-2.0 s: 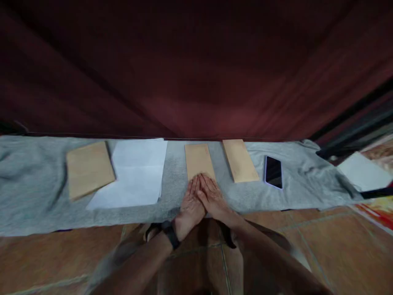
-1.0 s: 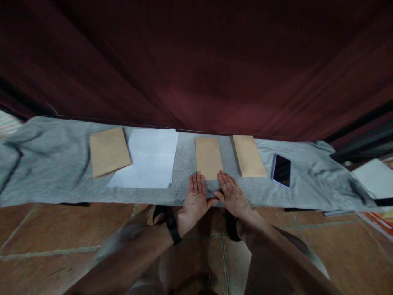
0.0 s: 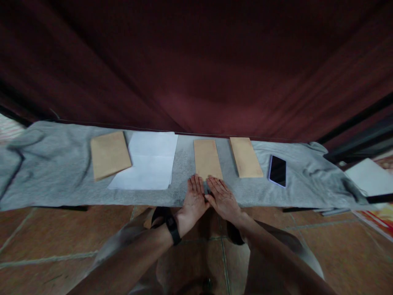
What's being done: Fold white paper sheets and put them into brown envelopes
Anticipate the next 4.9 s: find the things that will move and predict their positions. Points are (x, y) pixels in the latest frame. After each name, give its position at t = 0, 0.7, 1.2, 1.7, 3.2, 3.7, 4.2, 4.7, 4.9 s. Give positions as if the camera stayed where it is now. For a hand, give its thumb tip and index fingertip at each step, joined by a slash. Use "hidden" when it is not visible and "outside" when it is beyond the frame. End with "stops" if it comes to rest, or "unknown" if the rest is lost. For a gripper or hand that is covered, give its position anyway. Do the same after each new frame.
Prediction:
left hand: (208, 197)/(202, 180) (212, 182)/(217, 170) (218, 155)/(216, 147) (215, 165)/(214, 155) (210, 196)/(212, 178) (214, 203)/(204, 181) stops
right hand: (207, 196)/(207, 180) (217, 188)/(213, 179) (215, 189)/(212, 179) (218, 184)/(215, 183) (207, 192)/(207, 176) (214, 192)/(217, 176) (208, 196)/(207, 182) (212, 195)/(213, 180) (214, 194)/(216, 179)

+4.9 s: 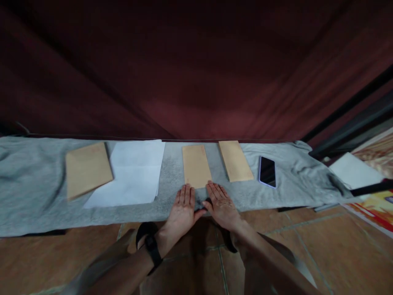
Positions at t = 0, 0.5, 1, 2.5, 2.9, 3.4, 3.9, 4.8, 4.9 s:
brown envelope: (196, 166) (196, 166) (197, 163) (185, 165) (191, 171) (192, 169) (192, 170) (203, 160) (207, 160)
left hand: (204, 210)/(193, 190) (194, 193)/(194, 189) (191, 183)/(191, 180) (195, 177)/(193, 173) (192, 182)/(191, 177) (208, 204)/(203, 185) (197, 202)/(191, 186) (190, 175)/(185, 165) (193, 175)/(190, 169)
right hand: (205, 203)/(207, 186) (212, 182)/(210, 180) (205, 176)/(206, 178) (202, 189)/(194, 175) (205, 184)/(204, 171) (204, 187)/(202, 175) (210, 184)/(209, 172) (206, 176)/(203, 169) (214, 169)/(204, 170)

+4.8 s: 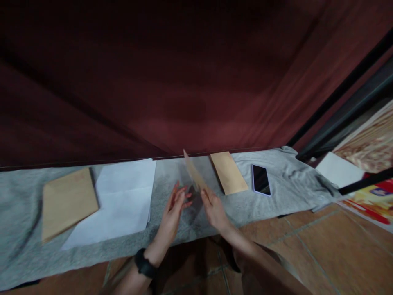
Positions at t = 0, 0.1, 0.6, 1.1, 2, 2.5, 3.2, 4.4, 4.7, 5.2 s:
brown envelope: (196, 176) (200, 176) (193, 190) (192, 185) stops
left hand: (184, 195)/(178, 184) (187, 195)/(183, 187) (187, 207)/(182, 190) (208, 216)/(205, 196) (212, 240)/(203, 211) (212, 240)/(204, 213) (198, 219)/(194, 201) (191, 205)/(181, 192) (193, 205)/(183, 190) (189, 208)/(186, 192)
right hand: (201, 193)/(197, 186) (208, 186)/(198, 187) (208, 195)/(206, 187) (205, 214)/(196, 202) (212, 207)/(208, 193) (209, 204)/(209, 198) (206, 204)/(209, 201) (205, 201)/(207, 196) (209, 199)/(209, 192) (209, 201)/(209, 195)

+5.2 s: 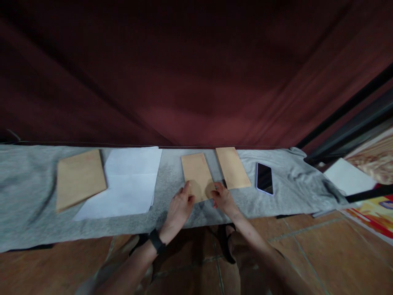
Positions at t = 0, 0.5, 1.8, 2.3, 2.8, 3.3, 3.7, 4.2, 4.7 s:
brown envelope: (198, 176) (207, 167) (231, 166) (231, 166) (228, 162) (230, 163) (230, 166) stops
left hand: (190, 197)/(188, 182) (194, 192)/(185, 177) (194, 196)/(195, 184) (200, 194)/(202, 185) (227, 171)/(229, 166) (234, 171)/(229, 167) (208, 189)/(203, 175) (157, 195)/(143, 186) (147, 197)/(143, 197)
right hand: (211, 193)/(210, 188) (225, 181)/(227, 179) (246, 181)/(249, 172) (247, 175)/(247, 167) (240, 172)/(242, 166) (239, 174)/(240, 169) (240, 170)/(243, 161) (209, 183)/(205, 173) (202, 188)/(196, 179)

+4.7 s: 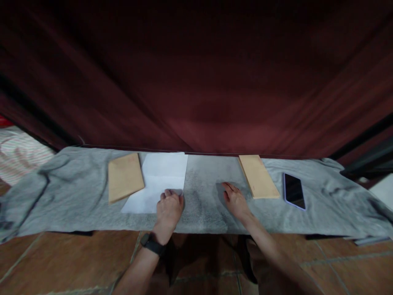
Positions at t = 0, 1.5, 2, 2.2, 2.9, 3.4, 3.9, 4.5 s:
white paper sheet: (160, 180) (214, 190) stops
left hand: (178, 197)/(173, 197) (214, 195)/(214, 182) (210, 186)/(210, 175) (205, 183)/(201, 172) (210, 205)/(214, 191) (205, 204)/(203, 189) (220, 172)/(218, 165) (202, 187)/(199, 178)
right hand: (226, 193)/(221, 184) (226, 185)/(223, 176) (214, 183)/(213, 174) (218, 181)/(220, 172) (215, 200)/(215, 186) (226, 194)/(228, 183) (219, 185)/(221, 175) (224, 186)/(228, 176)

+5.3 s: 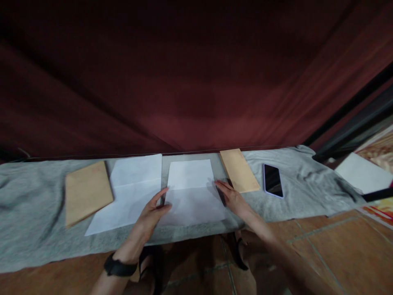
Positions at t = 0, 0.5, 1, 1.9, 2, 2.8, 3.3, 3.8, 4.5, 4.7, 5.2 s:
left hand: (172, 205)/(169, 190) (168, 219)/(176, 206) (176, 213)/(177, 213) (174, 188)/(172, 196) (173, 187)/(172, 194) (174, 186)/(170, 188) (174, 186)/(171, 187) (174, 186)/(170, 187) (193, 187)/(195, 176) (191, 188)/(193, 176) (187, 185)/(182, 174)
right hand: (227, 195)/(213, 184) (216, 211)/(206, 204) unknown

